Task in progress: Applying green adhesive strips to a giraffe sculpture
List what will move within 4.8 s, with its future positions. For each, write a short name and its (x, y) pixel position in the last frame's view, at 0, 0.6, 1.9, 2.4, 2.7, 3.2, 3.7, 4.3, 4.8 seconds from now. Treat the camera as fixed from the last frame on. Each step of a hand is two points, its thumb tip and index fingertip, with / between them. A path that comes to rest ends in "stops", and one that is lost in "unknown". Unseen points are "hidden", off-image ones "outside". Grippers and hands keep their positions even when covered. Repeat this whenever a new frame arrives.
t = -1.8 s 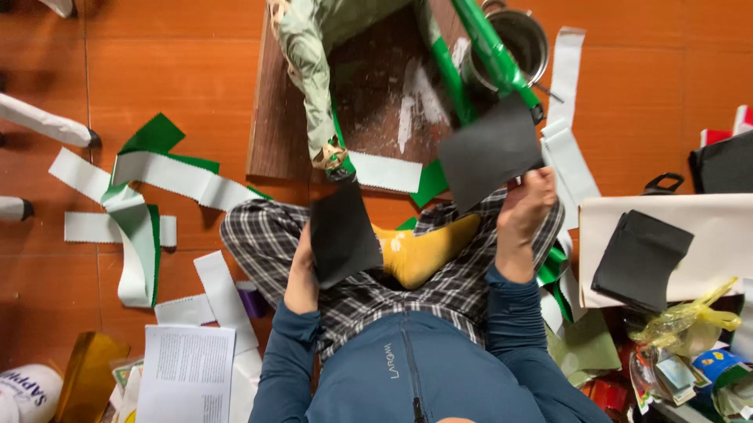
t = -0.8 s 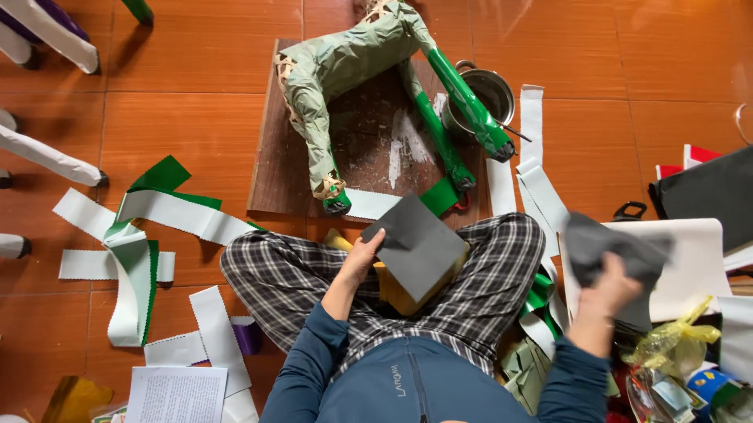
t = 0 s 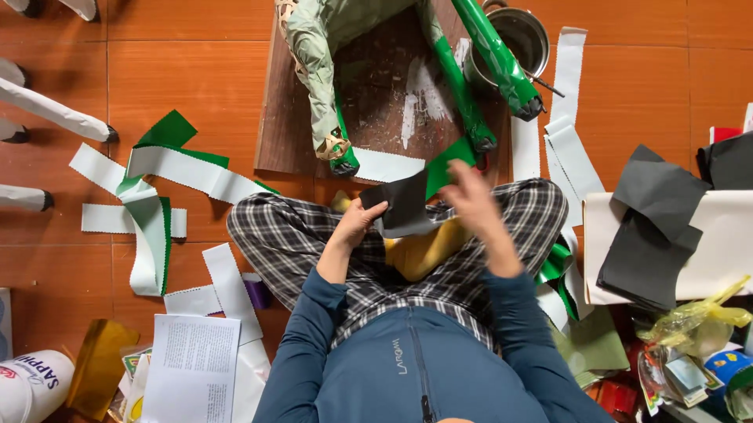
black paper sheet: (400, 204) (397, 205) (383, 197) (383, 197) (383, 197) (392, 174) (395, 196) (412, 171) (412, 171)
paper-covered giraffe sculpture: (353, 16) (353, 16) (353, 16) (353, 16) (353, 16) (353, 16) (353, 16) (307, 85) (327, 49)
left hand: (388, 204)/(384, 199) (373, 199)/(372, 191) unknown
right hand: (445, 192)/(447, 165) (419, 194)/(422, 192) (532, 148)/(527, 114) (519, 123)/(512, 86) (490, 137)/(478, 103) (406, 191)/(403, 184) (399, 187)/(411, 152) (387, 158)/(386, 138) (360, 177)/(370, 150)

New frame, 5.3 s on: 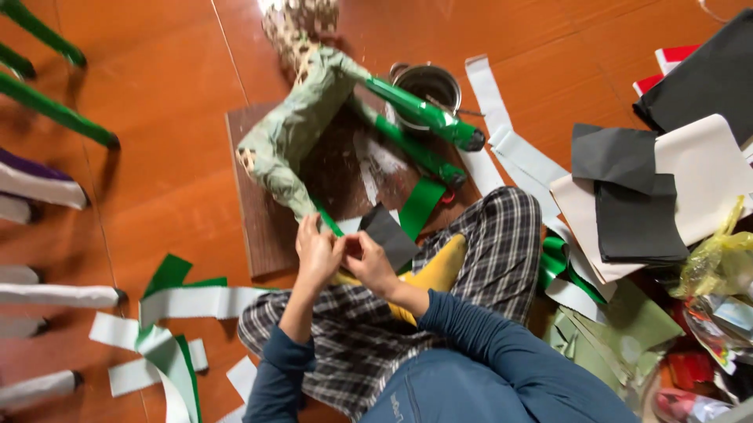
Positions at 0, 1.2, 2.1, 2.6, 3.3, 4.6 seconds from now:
black paper sheet: (388, 235) (368, 243) (388, 244) (375, 245) (387, 246) (382, 267)
paper-covered giraffe sculpture: (300, 115) (277, 234) (277, 234) (277, 234) (301, 228) (284, 160)
left hand: (348, 240)/(335, 246) (346, 281)/(345, 274) (379, 281)/(353, 258) (351, 271)/(363, 265) (353, 270)/(336, 261) (347, 274)/(354, 279)
right hand: (339, 258)/(340, 241) (380, 235)/(380, 224) (376, 254)/(379, 255) (387, 242)/(373, 237) (400, 241)/(397, 232) (402, 248)/(402, 247)

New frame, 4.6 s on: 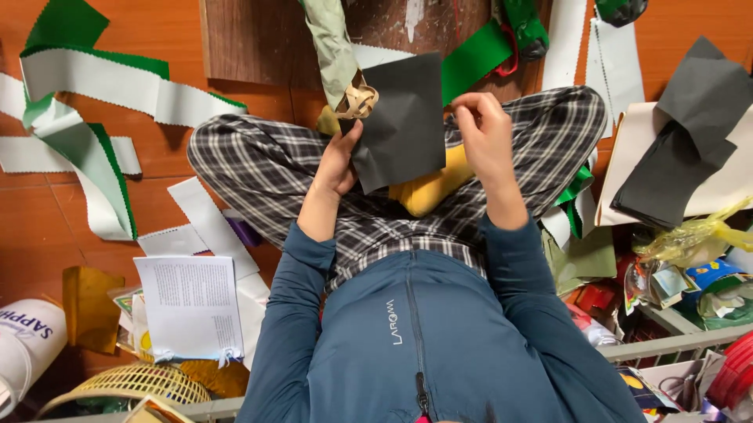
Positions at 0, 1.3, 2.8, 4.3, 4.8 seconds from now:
black paper sheet: (400, 121) (362, 132) (349, 121) (356, 91) (383, 94)
black paper sheet: hidden (657, 179) (747, 166) stops
paper-covered giraffe sculpture: (329, 41) (329, 41) (329, 41) outside outside
left hand: (358, 118)/(363, 125) (328, 124)/(327, 114) (316, 126)/(332, 120) (357, 76)/(329, 46) (358, 72)/(329, 46)
right hand: (448, 114)/(447, 112) (639, 202)/(636, 202) (411, 136)/(425, 77) (354, 89)/(352, 49) (462, 80)/(444, 78)

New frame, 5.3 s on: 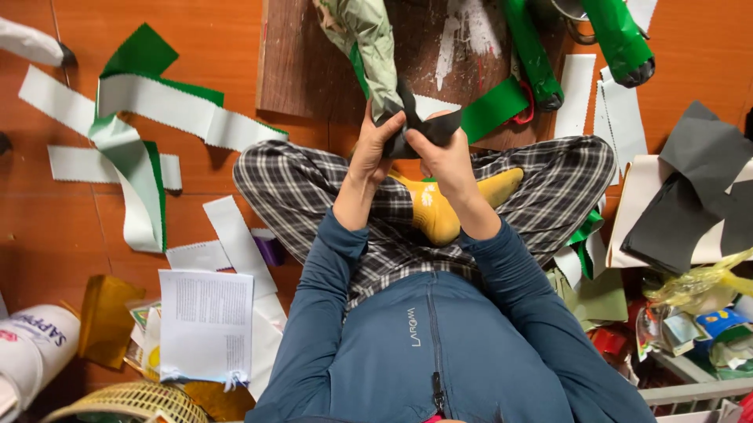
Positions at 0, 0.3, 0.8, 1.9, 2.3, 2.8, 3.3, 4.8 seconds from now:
black paper sheet: (418, 125) (406, 128) (402, 139) (379, 137) (371, 136) (369, 136) (374, 128) (368, 108)
paper-covered giraffe sculpture: (362, 26) outside outside outside outside outside outside outside
left hand: (403, 112)/(377, 86) (395, 108)/(377, 84) (380, 106)/(374, 78) (379, 110)/(372, 96) (358, 100)/(366, 103) (351, 108)/(361, 113) (347, 99)/(363, 104) (309, 76)/(348, 67)
right hand: (409, 131)/(423, 130) (404, 105)/(417, 102) (367, 92)/(387, 31) (369, 129)/(376, 78) (438, 112)/(452, 74) (461, 138)/(464, 128) (434, 131)/(454, 105) (530, 113)/(532, 108)

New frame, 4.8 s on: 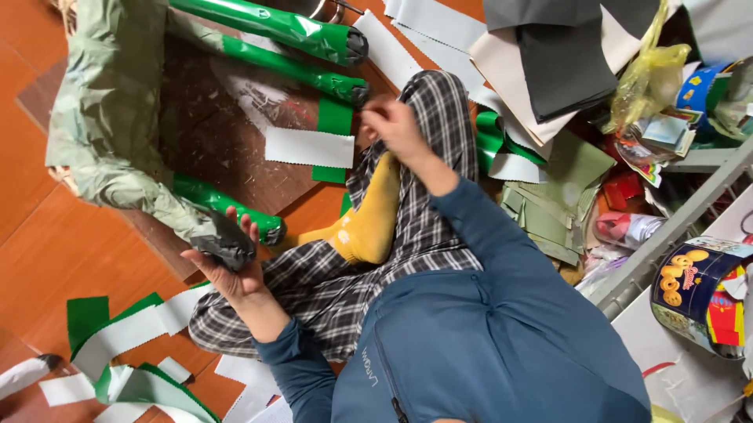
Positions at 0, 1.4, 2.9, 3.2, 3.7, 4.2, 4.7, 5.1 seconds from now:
black paper sheet: (227, 243) (248, 255) stops
paper-covered giraffe sculpture: (112, 82) (115, 110) stops
long green strip with white backing: (504, 143) (504, 143) (504, 143) (504, 143) (504, 143) (504, 143) (505, 157) (512, 159)
left hand: (183, 251)/(210, 213) (404, 212)/(401, 196) (405, 225)/(403, 215) (409, 227)/(402, 230) (413, 236)/(407, 236) (410, 240)/(405, 241) (409, 224)/(403, 226) (410, 226)/(406, 224)
right hand: (364, 113)/(363, 107) outside (600, 107)/(601, 105) (593, 133)/(596, 131) (582, 135)/(583, 132) (597, 129)/(598, 120) (506, 141)/(516, 164) (493, 143)/(502, 140)

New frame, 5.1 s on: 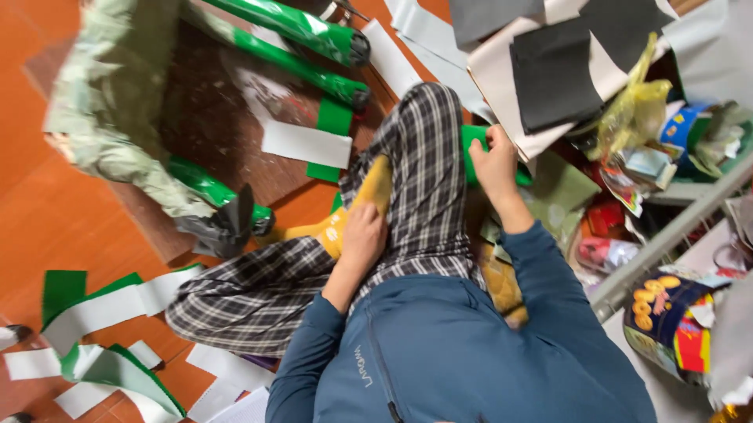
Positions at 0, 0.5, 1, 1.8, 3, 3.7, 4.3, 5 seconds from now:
long green strip with white backing: (485, 156) (411, 156) (398, 153) (376, 174) (383, 170) (380, 171) (381, 172) (376, 177)
left hand: (385, 220)/(381, 218) (377, 201)/(371, 195) (382, 209)/(374, 204) (379, 205)/(376, 206) stops
right hand: (471, 144)/(479, 142) (388, 169)/(359, 144) (363, 162)/(358, 155) (346, 163)/(345, 164) (343, 162)/(348, 165) (341, 166)/(343, 163) (340, 169)/(341, 165) (335, 175)/(339, 173)

